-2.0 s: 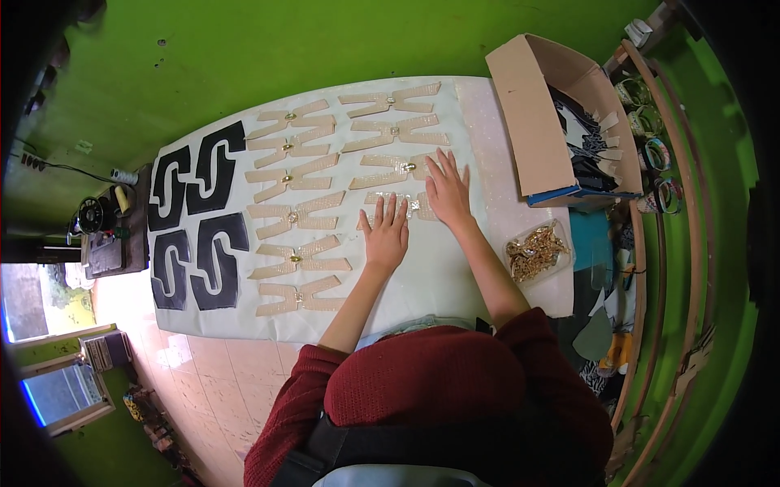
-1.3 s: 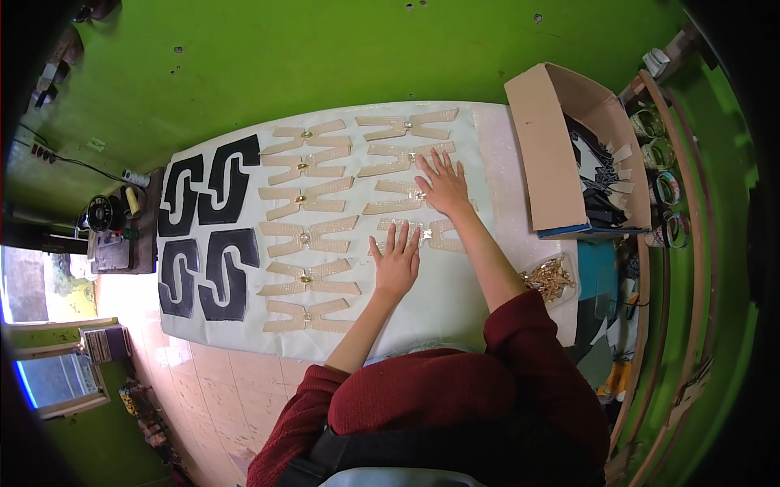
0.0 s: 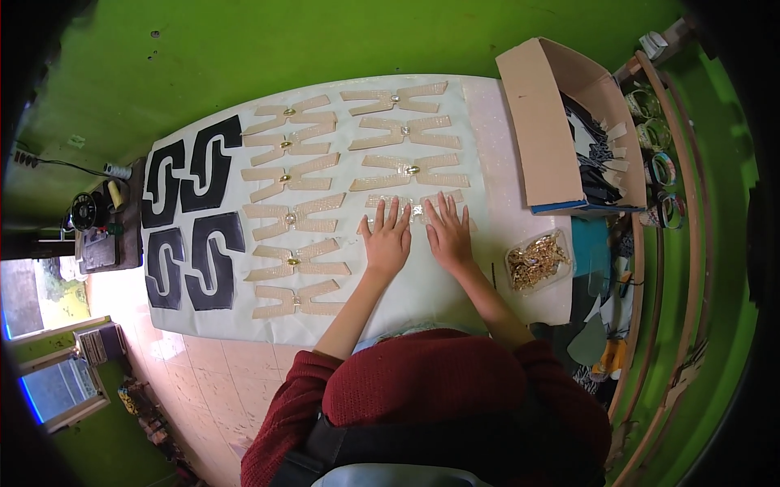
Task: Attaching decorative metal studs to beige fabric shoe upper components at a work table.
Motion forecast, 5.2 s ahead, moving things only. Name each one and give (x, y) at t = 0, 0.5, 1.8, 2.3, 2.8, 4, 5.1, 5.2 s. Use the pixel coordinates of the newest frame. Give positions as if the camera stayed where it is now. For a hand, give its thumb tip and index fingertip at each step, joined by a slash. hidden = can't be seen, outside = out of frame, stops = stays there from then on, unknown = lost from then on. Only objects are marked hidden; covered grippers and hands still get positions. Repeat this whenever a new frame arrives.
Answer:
beige H-shaped shoe upper: hidden hidden hidden hidden hidden (667, 165) (433, 284) (431, 284)
left hand: (406, 228)/(409, 205) (405, 220)/(405, 200) (405, 200)/(394, 169) (453, 248)/(452, 211) (592, 185)/(602, 148) (604, 184)/(586, 172) (397, 268)/(385, 262) (396, 270)/(384, 262)
right hand: (431, 225)/(430, 200) (433, 216)/(430, 199) (425, 197)/(436, 171) (464, 250)/(477, 217) (600, 183)/(599, 152) (672, 153)/(670, 157) (478, 284)/(474, 274) (478, 286)/(474, 277)

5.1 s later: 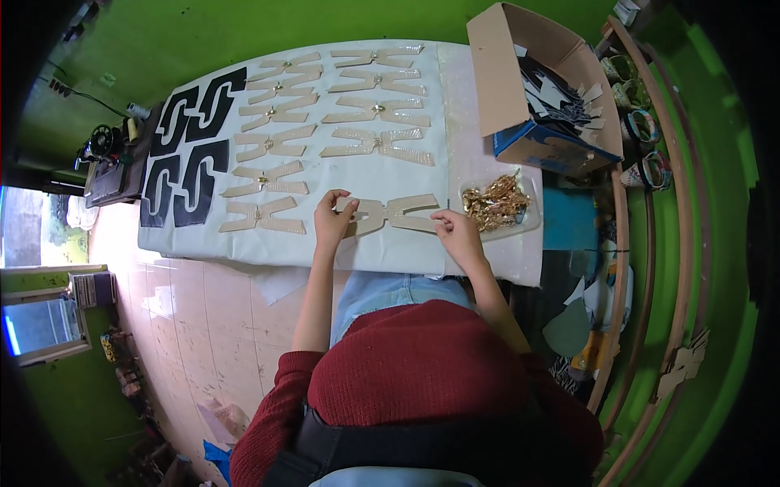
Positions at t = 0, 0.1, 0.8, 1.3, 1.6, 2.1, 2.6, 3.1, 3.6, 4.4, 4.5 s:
left hand: (356, 200)/(347, 195) (356, 204)/(347, 197) (359, 204)/(359, 198) (455, 222)/(456, 207) (470, 231)/(468, 211) (468, 224)/(470, 211) (478, 224)/(480, 213) (479, 224)/(479, 215) (482, 221)/(480, 214) (498, 217)/(494, 211) (492, 212)/(490, 207)
right hand: (437, 226)/(434, 217) (436, 229)/(433, 220) (439, 232)/(432, 222) (509, 198)/(510, 186) (489, 196)/(513, 180) (513, 211)/(525, 205) (536, 204)/(547, 200) (539, 191)/(552, 189) (541, 190)/(557, 185) (540, 194)/(549, 191) (540, 193)/(549, 190)

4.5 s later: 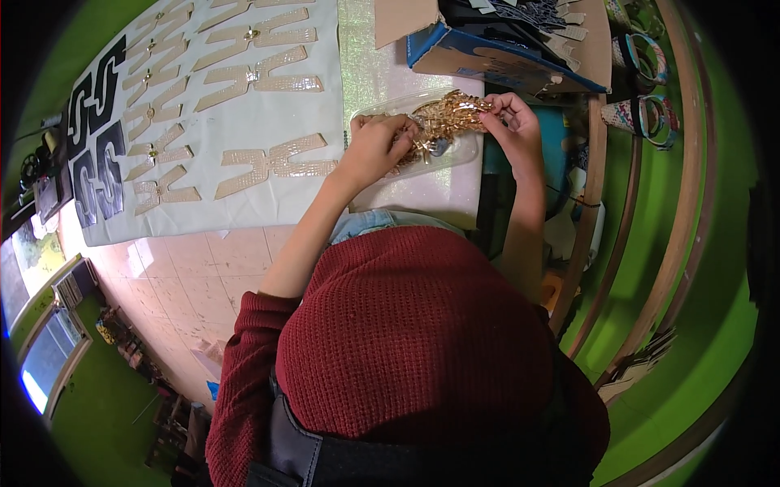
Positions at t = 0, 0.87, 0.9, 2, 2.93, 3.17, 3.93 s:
left hand: (409, 139)/(409, 131) (361, 151)/(367, 138) (360, 153)/(366, 139) (382, 163)/(393, 152) (380, 166)/(385, 159) (377, 160)/(374, 150) (372, 134)/(375, 129)
right hand: (479, 116)/(492, 113) (453, 119)/(453, 107) (455, 118)/(454, 105) (428, 141)/(417, 130) (405, 144)/(406, 136) (413, 146)/(412, 140) (429, 139)/(424, 130)

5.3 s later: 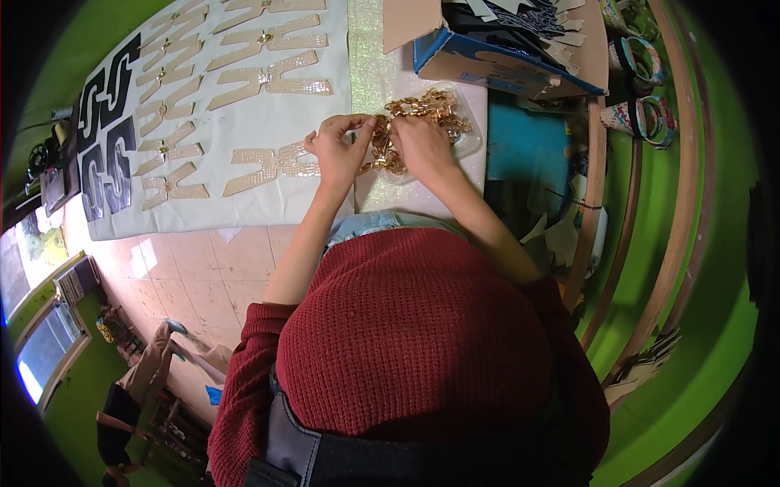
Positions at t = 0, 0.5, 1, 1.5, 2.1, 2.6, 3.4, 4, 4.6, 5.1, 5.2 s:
small gold metal ornament: hidden hidden (419, 120) (428, 123) (452, 123) (383, 160) (296, 167) (291, 168) stops
left hand: (376, 123)/(368, 121) (376, 126)/(371, 122) (384, 127)/(379, 121) (381, 179)/(378, 156) (428, 128)/(415, 111) (368, 174)/(370, 158) (281, 171)/(287, 141) (279, 170)/(293, 156) (284, 171)/(291, 158) (291, 183)/(287, 159) (290, 183)/(286, 158)
right hand: (399, 136)/(399, 134) (391, 139)/(391, 130) (424, 123)/(420, 120) (433, 126)/(430, 129) (462, 123)/(454, 124) (393, 153)/(385, 163) (300, 168)/(303, 164) (298, 172)/(302, 167) stops

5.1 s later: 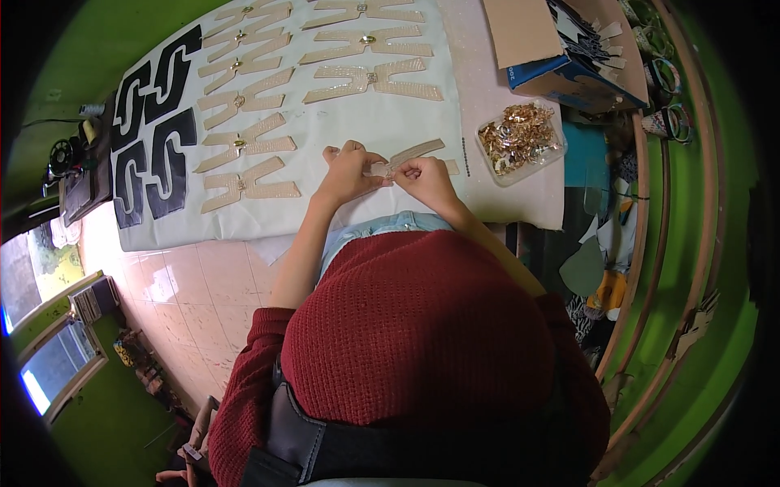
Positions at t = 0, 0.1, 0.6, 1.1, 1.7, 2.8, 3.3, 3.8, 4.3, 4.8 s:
beige H-shaped shoe upper: (384, 172) (385, 171) (385, 172) (385, 171) (385, 167) (383, 161) (386, 162) (391, 132) (374, 115) (378, 121)
left hand: (389, 187)/(381, 163) (388, 187)/(381, 163) (391, 189)/(385, 170) (396, 186)/(387, 167) (393, 186)/(386, 167) (382, 171)/(380, 157) (377, 167)/(377, 166) (356, 150)/(340, 148) (372, 121)/(378, 118) (377, 129)/(374, 124)
right hand: (392, 176)/(399, 173) (392, 175)/(400, 171) (391, 177)/(403, 171) (399, 178)/(402, 171) (401, 177)/(397, 170) (395, 170)/(395, 160) (396, 166)/(397, 166) (405, 141)/(401, 136) (391, 132)/(389, 122) (393, 143)/(390, 115)

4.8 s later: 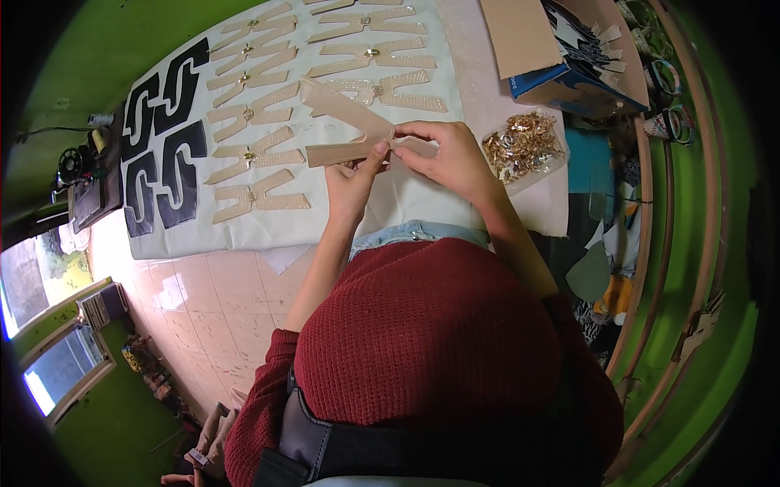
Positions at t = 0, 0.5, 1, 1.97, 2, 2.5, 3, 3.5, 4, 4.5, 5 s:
beige H-shaped shoe upper: (383, 135) (382, 134) (388, 132) (388, 134) (388, 134) (395, 136) (380, 129) (384, 138) (395, 162) (395, 156) (404, 149)
small gold metal ornament: hidden (389, 138) (391, 138) (394, 139) (394, 139) (401, 142) (388, 132) (398, 142) (410, 155) (405, 164) (410, 161)
left hand: (382, 143)/(379, 137) (377, 140)/(370, 136) (381, 141)/(381, 140) (383, 135)/(380, 131) (382, 135)/(380, 132) (387, 142)/(387, 136) (377, 133)/(374, 124) (380, 148)/(351, 121) (395, 177)/(373, 150) (391, 166)/(380, 143) (387, 150)/(390, 143)
right hand: (398, 156)/(395, 128) (392, 151)/(395, 139) (396, 155)/(401, 136) (399, 150)/(406, 140) (400, 150)/(407, 140) (400, 154)/(411, 139) (404, 141)/(405, 131) (396, 153)/(403, 144) (408, 176)/(410, 137) (415, 173)/(405, 143) (411, 166)/(406, 133)

